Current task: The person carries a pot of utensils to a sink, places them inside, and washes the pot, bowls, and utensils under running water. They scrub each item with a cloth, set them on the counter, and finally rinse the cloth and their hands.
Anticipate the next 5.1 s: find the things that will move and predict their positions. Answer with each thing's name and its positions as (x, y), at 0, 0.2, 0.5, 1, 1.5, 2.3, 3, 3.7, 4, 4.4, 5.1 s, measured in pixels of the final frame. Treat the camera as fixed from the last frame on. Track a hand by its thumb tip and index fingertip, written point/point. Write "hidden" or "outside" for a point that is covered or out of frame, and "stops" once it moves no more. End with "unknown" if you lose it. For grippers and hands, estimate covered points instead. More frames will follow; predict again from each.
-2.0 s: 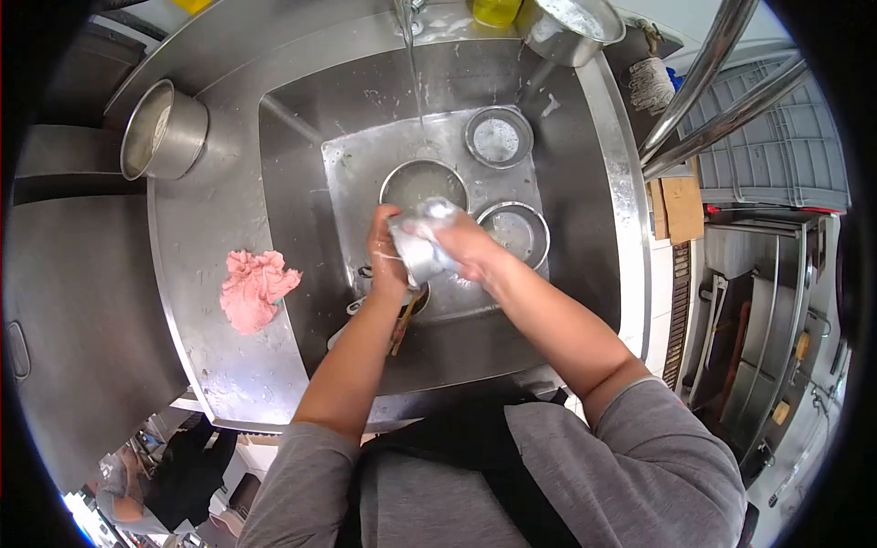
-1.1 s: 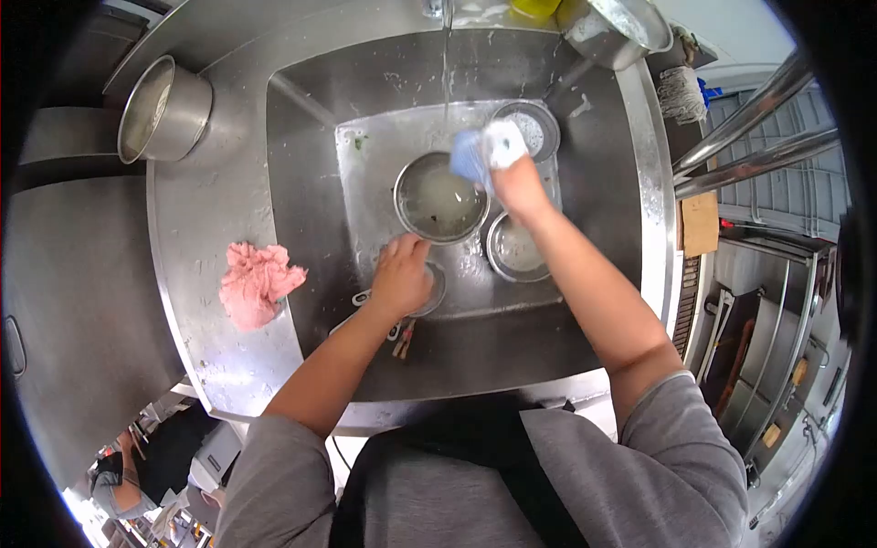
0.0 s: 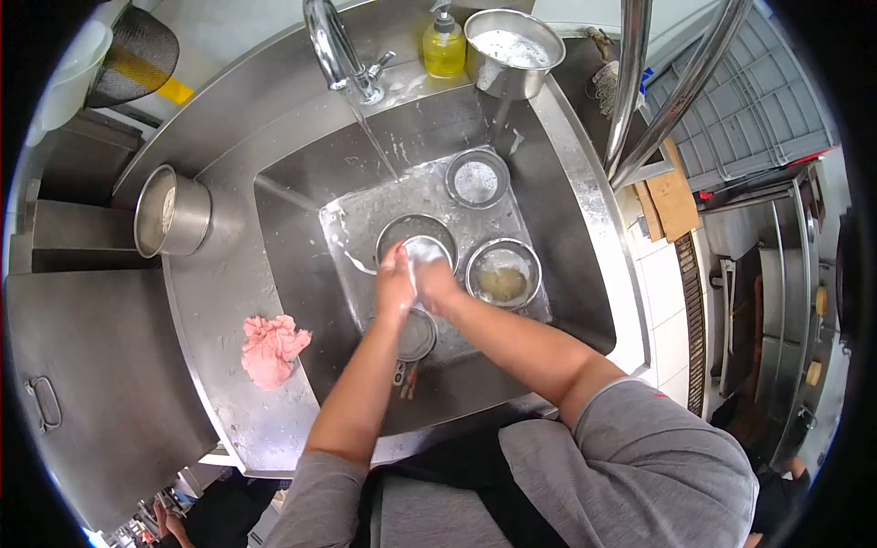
large steel pot: (414, 236) (414, 236) (414, 236) (414, 236) (414, 236) (414, 236) (414, 236) (414, 236) (409, 246) (416, 275) (398, 292)
wider round aluminium tin: (423, 263) (407, 287) (398, 285) (385, 280) (380, 272) (408, 282) (396, 305) (407, 335) (411, 345) stops
soapy blue-white dishcloth: (426, 258) (413, 257) (437, 279) (387, 271) (446, 261) (451, 252) (396, 310) (502, 44) (495, 38) (530, 19) (446, 257)
left hand: (399, 253)/(400, 245) (385, 269)/(384, 260) (380, 269)/(381, 255) (372, 258)/(386, 253) (355, 271)/(351, 264) (397, 280)/(385, 266) (379, 291)/(383, 277) (435, 262)/(425, 262) (444, 294)/(440, 291) (440, 259)/(437, 265) (427, 261)/(434, 256)
right hand: (406, 273)/(404, 270) (426, 277)/(414, 260) (419, 260)/(408, 262) (375, 277)/(378, 265) (415, 278)/(430, 251) (432, 263)/(448, 243) (398, 317)/(392, 310) (504, 21)/(518, 16) (496, 54)/(509, 51) (512, 15)/(516, 17) (434, 265)/(433, 253)

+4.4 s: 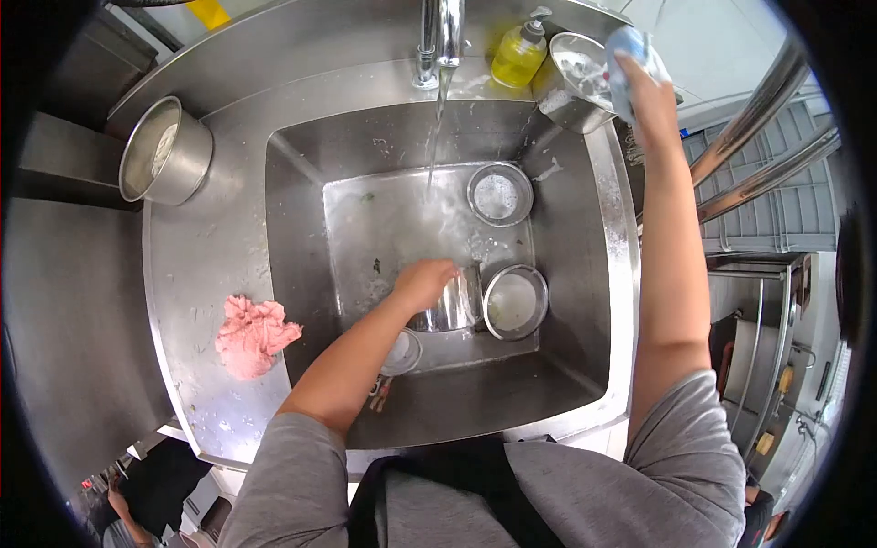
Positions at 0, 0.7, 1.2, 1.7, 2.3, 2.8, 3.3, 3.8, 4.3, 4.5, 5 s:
large steel pot: (447, 297) (439, 319) (383, 196) (420, 243) (455, 332) (454, 274) (404, 309) (395, 299) (398, 228) (402, 228) (393, 219)
soapy blue-white dishcloth: (632, 66) (473, 279) (432, 192) (467, 167) (496, 218) (447, 232) (438, 299) (420, 225) (620, 89) (561, 54) hidden
chrome faucet lever: (452, 49) (452, 49) (452, 49) (452, 49) (452, 49) (452, 49) (452, 49) (452, 49) (452, 49) (452, 49) (434, 65)
left hand: (454, 273)/(447, 277) (447, 277)/(454, 272) (396, 217)/(403, 198) (380, 236)/(391, 227) (376, 258)/(410, 265) (416, 241)/(417, 215) (393, 251)/(415, 223) (377, 248)/(379, 222) (382, 224)/(369, 207) (390, 233)/(372, 219) (384, 228)/(368, 210)
right hand: (619, 56)/(616, 56) (458, 285)/(461, 272) (420, 206)/(428, 180) (470, 186)/(460, 177) (454, 246)/(474, 235) (422, 264)/(420, 267) (438, 303)/(432, 292) (415, 245)/(411, 235) (611, 72)/(613, 87) (546, 31)/(558, 29) (424, 98)/(443, 69)

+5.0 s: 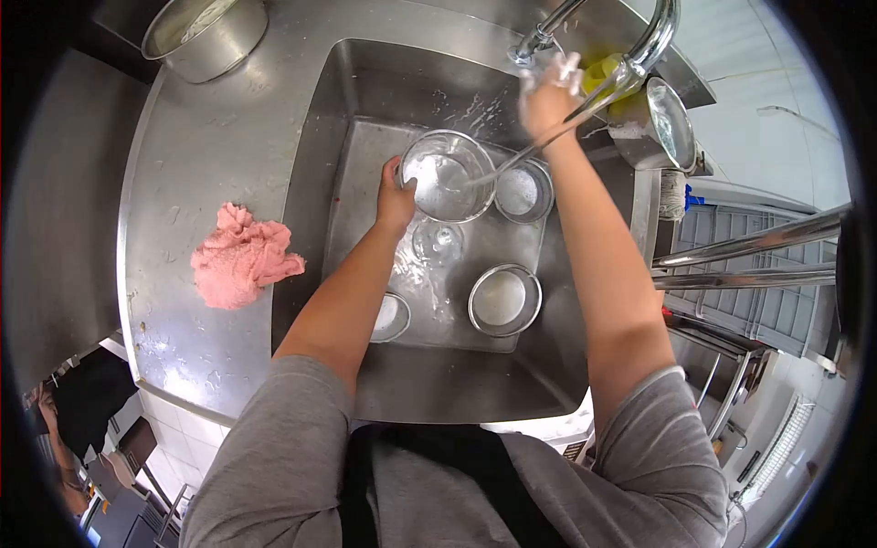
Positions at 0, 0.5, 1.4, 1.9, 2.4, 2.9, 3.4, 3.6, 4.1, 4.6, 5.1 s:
large steel pot: (447, 177) (459, 192) (455, 170) (489, 181) (489, 242) (481, 162) (473, 108) (476, 139) (492, 228) (490, 188) (479, 158)
left hand: (415, 183)/(403, 158) (395, 299)/(394, 276) (501, 178)/(506, 157) (461, 138)/(470, 151) (511, 173)/(508, 174) (431, 174)/(443, 149) (439, 149)/(465, 91) (458, 196)/(501, 150) (541, 137)/(527, 147) (533, 153)/(534, 148) (412, 158)/(428, 98)
right hand: (521, 74)/(549, 56) (482, 151)/(477, 159) (457, 212)/(456, 201) (533, 139)/(535, 162) (492, 209)/(524, 218) (491, 225)/(510, 218) (496, 137)/(465, 141) (561, 153)/(523, 143) (517, 216)/(507, 231) (547, 232)/(544, 227) (499, 191)/(483, 174)

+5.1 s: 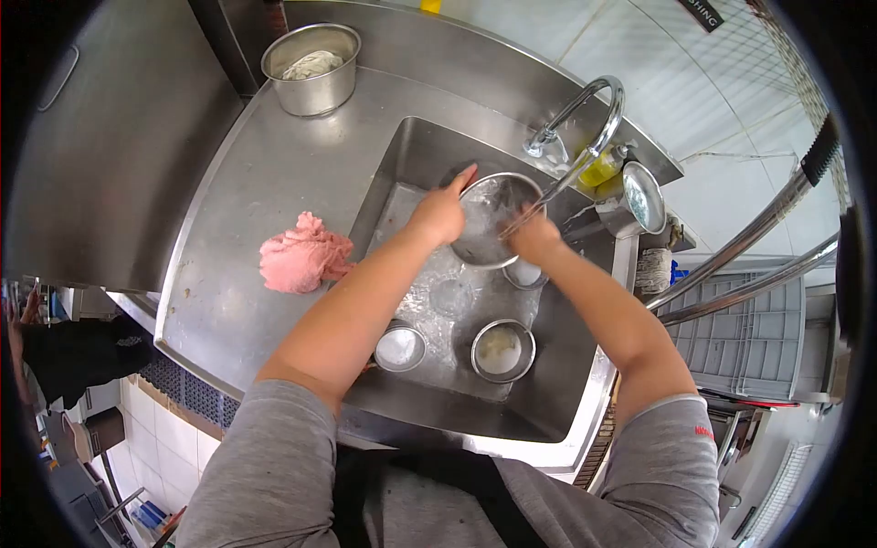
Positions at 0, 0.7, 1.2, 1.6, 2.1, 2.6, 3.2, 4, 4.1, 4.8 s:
large steel pot: (496, 219) (490, 200) (516, 238) (507, 233) (517, 155) (485, 136) (205, 262) (209, 286) stops
wider round aluminium tin: (399, 348) (399, 348) (399, 348) (399, 348) (399, 348) (399, 348) (399, 348) (497, 229) (516, 227) (529, 222)
left hand: (453, 209)/(469, 170) (498, 206)/(498, 176) (538, 159)/(528, 166) (555, 230)/(554, 218) (483, 188)/(470, 140) (428, 166)/(423, 111) (164, 302)/(174, 306) (491, 231)/(492, 208) (511, 212)/(514, 201) (548, 204)/(572, 188)
right hand: (508, 247)/(497, 235) (487, 231)/(480, 228) (527, 212)/(528, 211) (549, 280)/(544, 277) (495, 221)/(497, 197) (550, 191)/(545, 186) (418, 300)/(422, 297) (528, 227)/(531, 212) (547, 230)/(544, 221) (511, 238)/(506, 228)

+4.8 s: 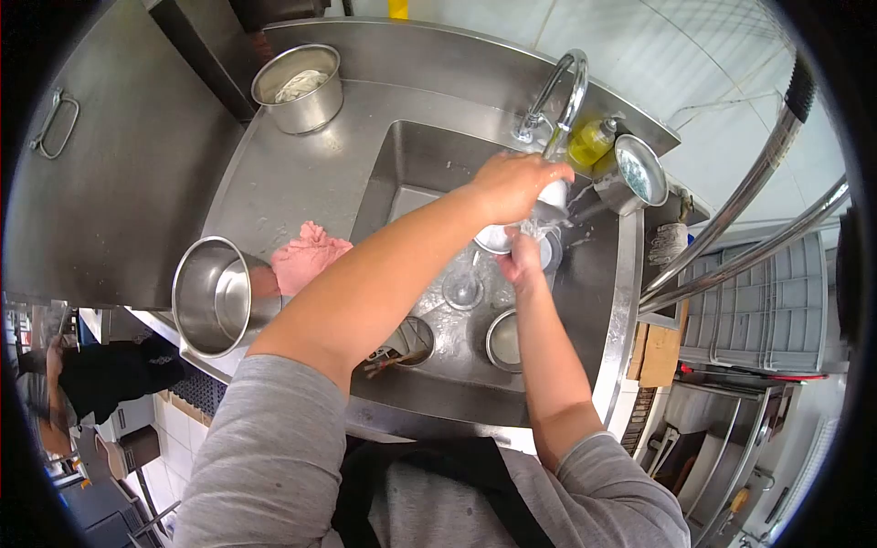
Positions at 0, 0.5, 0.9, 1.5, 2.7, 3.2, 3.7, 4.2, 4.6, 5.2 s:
small round aluminium tin: hidden (425, 241) (452, 248) hidden (457, 246) (457, 246) (457, 246) (484, 248) (461, 260) (372, 252)
wider round aluminium tin: (528, 208) (517, 196) (494, 197) (521, 221) (441, 233) (508, 222) (406, 218) (428, 222) (441, 253) (363, 243)
left hand: (529, 187)/(552, 167) (415, 236)/(407, 223) (438, 237)/(441, 215) (496, 198)/(515, 168) (435, 226)/(451, 225) (487, 202)/(485, 212) (394, 220)/(406, 217) (414, 228)/(438, 216) (406, 246)/(432, 243) (330, 252)/(328, 223)
right hand: (508, 226)/(503, 216) (517, 224)/(491, 209) (516, 188)/(506, 163) (538, 221)/(536, 216) (488, 227)/(478, 227) (493, 288)/(493, 282) (512, 212)/(510, 198) (501, 258)/(510, 231) (469, 265)/(476, 245) (357, 263)/(379, 211)

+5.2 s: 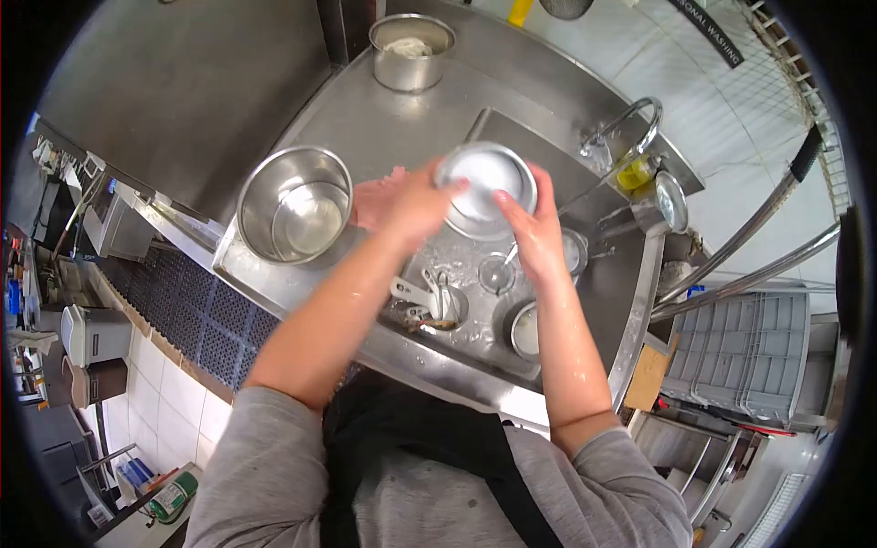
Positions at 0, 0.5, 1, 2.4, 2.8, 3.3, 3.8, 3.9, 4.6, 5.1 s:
small round aluminium tin: (486, 199) (286, 230) (291, 222) stops
wider round aluminium tin: (485, 188) (287, 224) stops
steel utensil cup: (443, 308) (445, 305) (537, 239) (557, 256) (542, 293) (545, 293) (535, 258) (538, 253) (558, 220) (575, 212)
white plastic rice paddle: (414, 293) (414, 293) (516, 191) (595, 211) (600, 191) (599, 179) (266, 117) (260, 131) (296, 172) (296, 172)
bunch of utensils and brushes: (429, 314) (429, 314) (528, 230) (574, 249) (550, 275) (557, 274) (553, 236) (554, 228) (580, 194) (560, 168)
left hand: (471, 181)/(459, 162) (270, 213)/(277, 184) (488, 294)/(473, 246) (630, 187)/(631, 180) (639, 186)/(641, 178) (628, 174)/(630, 166) (237, 94)/(242, 76) (219, 109)/(223, 95) (500, 194)/(483, 134) (573, 180)/(563, 173)
right hand: (498, 196)/(518, 163) (454, 299)/(461, 283) (554, 246)/(553, 228) (574, 259)/(575, 244) (556, 296)/(557, 283) (561, 294)/(562, 281) (557, 266)/(560, 250) (560, 259)/(562, 242) (586, 222)/(582, 204) (594, 205)/(587, 200)

